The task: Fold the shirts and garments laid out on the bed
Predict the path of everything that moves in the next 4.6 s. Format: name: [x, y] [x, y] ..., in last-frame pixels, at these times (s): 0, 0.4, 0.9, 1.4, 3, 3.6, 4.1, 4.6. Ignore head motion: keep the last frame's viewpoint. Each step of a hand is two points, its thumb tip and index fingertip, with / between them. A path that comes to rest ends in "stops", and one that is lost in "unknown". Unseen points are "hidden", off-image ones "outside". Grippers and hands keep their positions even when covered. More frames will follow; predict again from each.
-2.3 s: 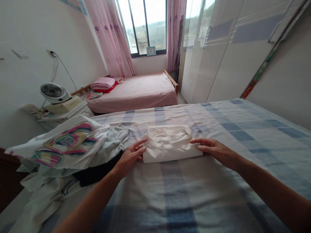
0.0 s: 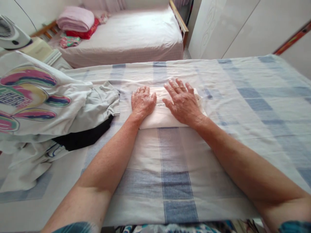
folded cream shirt: [168, 109] [168, 109] [168, 109] [173, 109] [297, 109] stops
left hand: [154, 94]/[149, 88] [154, 94]/[149, 88] [154, 94]/[150, 88] [154, 94]/[150, 88] [148, 88]/[150, 91] [159, 92]/[156, 86] [158, 72]/[156, 69] [163, 86]/[160, 81]
right hand: [164, 99]/[165, 86] [178, 94]/[179, 89] [205, 101]/[206, 98] [199, 100]/[195, 103] outside [213, 90]/[215, 84] [208, 71]/[211, 68] [204, 74]/[204, 70]

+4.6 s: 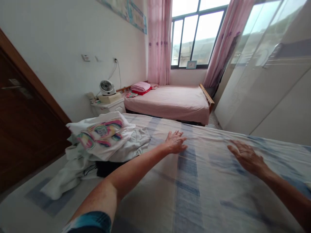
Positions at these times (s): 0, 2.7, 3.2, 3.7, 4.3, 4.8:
white T-shirt with colorful print: [101, 134] [198, 164] [194, 164] [206, 199] [194, 195] [204, 192]
left hand: [187, 145]/[186, 139] [149, 131]/[142, 118] [151, 146]/[152, 137] [137, 180]/[140, 176] [130, 167]/[128, 170] unknown

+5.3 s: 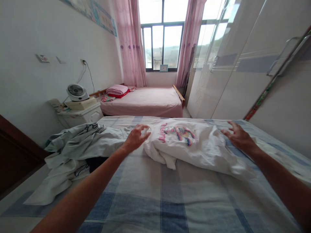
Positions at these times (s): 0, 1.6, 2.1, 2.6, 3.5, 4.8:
white T-shirt with colorful print: [190, 144] [189, 162] [186, 164] [186, 160] [181, 145] [189, 159]
left hand: [150, 132]/[149, 128] [148, 138]/[143, 143] [142, 129]/[141, 135] [150, 119]/[148, 120] [143, 141]/[141, 142] [136, 186]/[135, 185]

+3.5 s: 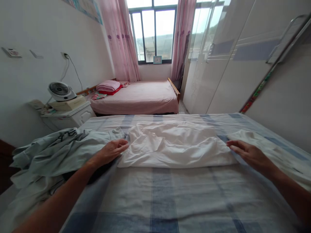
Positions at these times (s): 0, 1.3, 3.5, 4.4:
white T-shirt with colorful print: [175, 146] [184, 162] [176, 160] [179, 164]
left hand: [130, 147]/[130, 147] [118, 207]/[118, 205] [139, 121]/[140, 112] [141, 122]/[142, 123]
right hand: [230, 148]/[226, 146] [272, 197]/[267, 193] [213, 122]/[210, 120] [216, 124]/[216, 126]

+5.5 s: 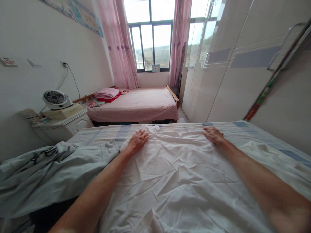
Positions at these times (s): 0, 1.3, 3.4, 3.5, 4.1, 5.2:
white T-shirt with colorful print: [177, 175] [177, 175] [179, 158] stops
left hand: [147, 138]/[149, 134] [140, 182]/[142, 166] [122, 177]/[123, 164] [122, 177]/[123, 164] [128, 166]/[126, 159] [133, 167]/[135, 158]
right hand: [205, 130]/[203, 129] [224, 182]/[220, 165] unknown

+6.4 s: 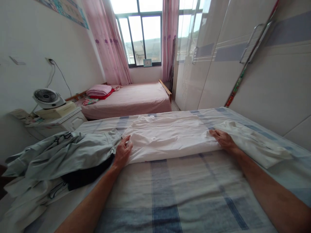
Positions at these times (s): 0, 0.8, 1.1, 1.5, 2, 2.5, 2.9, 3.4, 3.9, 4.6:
left hand: [133, 142]/[130, 135] [132, 140]/[133, 132] [143, 139]/[146, 134] [142, 142]/[143, 137] [142, 149]/[144, 143] [142, 152]/[139, 144] [144, 135]/[152, 128] [141, 135]/[144, 132] [134, 143]/[136, 141] [132, 133]/[133, 134]
right hand: [209, 131]/[211, 135] [212, 132]/[211, 133] [211, 132]/[210, 131] [223, 136]/[224, 139] [206, 137]/[204, 134] [174, 142]/[174, 134] [174, 141]/[174, 134] [174, 141]/[173, 134] [171, 138]/[168, 135] [152, 131]/[157, 134]

